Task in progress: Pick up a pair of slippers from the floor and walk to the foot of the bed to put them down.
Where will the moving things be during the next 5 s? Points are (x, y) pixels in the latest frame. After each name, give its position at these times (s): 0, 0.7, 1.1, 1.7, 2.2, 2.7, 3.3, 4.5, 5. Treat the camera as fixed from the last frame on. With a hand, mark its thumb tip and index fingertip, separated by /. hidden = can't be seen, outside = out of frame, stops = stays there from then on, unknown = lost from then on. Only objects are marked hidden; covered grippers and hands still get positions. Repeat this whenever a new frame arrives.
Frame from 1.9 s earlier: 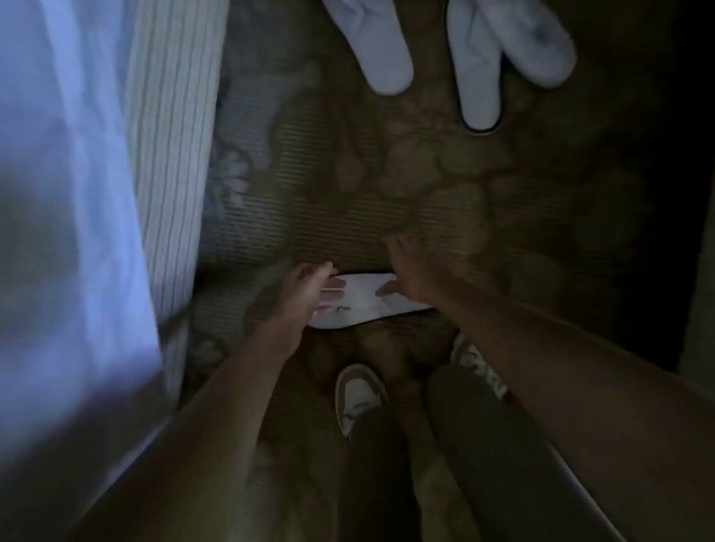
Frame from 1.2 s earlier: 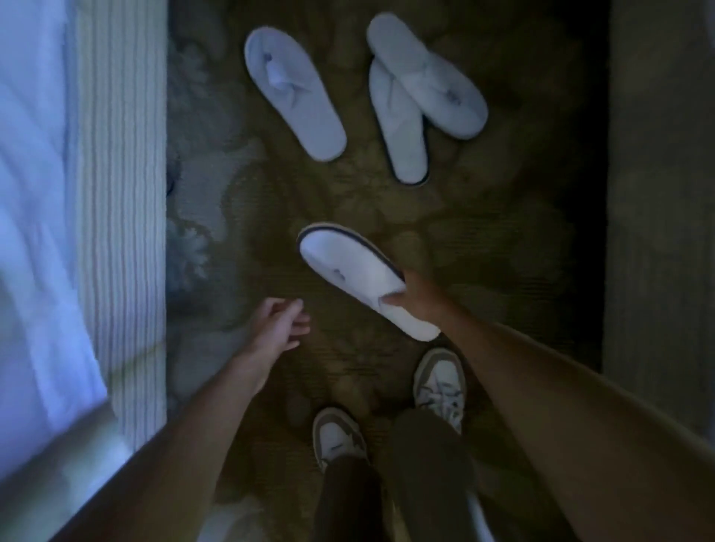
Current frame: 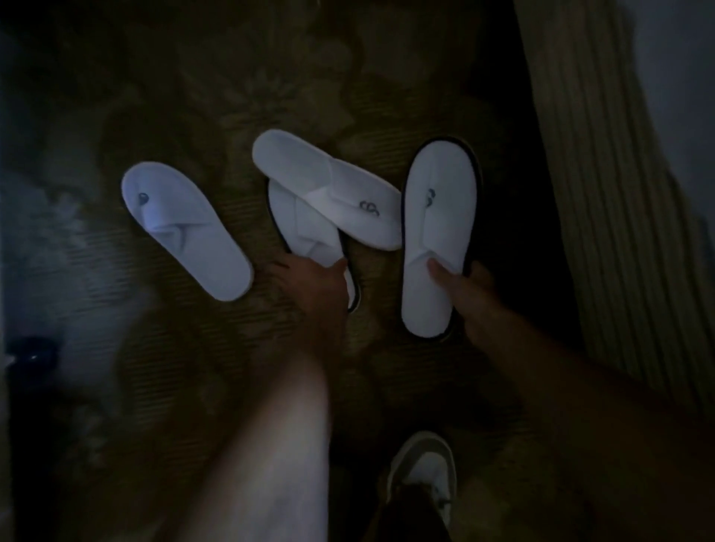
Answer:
white slipper with dark trim and logo: (438, 237) (551, 370) hidden hidden hidden hidden hidden outside outside
white slipper with dark trim: (311, 237) (163, 444) hidden hidden hidden hidden hidden outside outside
left hand: (345, 256)/(291, 265) (136, 502)/(147, 478) unknown
right hand: (429, 260)/(450, 256) (588, 451)/(579, 394) unknown

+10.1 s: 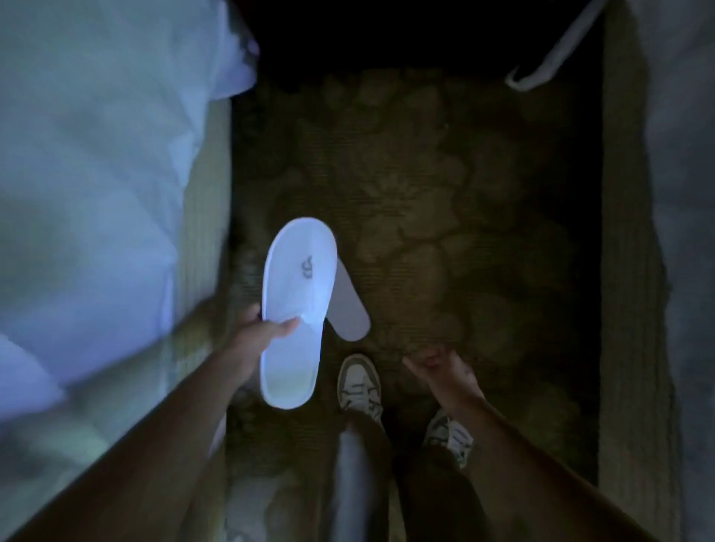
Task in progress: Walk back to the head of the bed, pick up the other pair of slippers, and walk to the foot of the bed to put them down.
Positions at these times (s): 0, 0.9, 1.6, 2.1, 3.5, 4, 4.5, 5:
all-white slipper with looped logo: (297, 312) (281, 379) outside hidden hidden hidden outside outside
all-white slipper with round logo: (343, 296) (325, 280) (509, 375) hidden hidden hidden outside outside
left hand: (300, 326)/(292, 317) (294, 386)/(293, 376) (242, 511)/(242, 424) unknown
right hand: (403, 359)/(415, 361) (321, 321)/(358, 288) (509, 435)/(530, 418) unknown

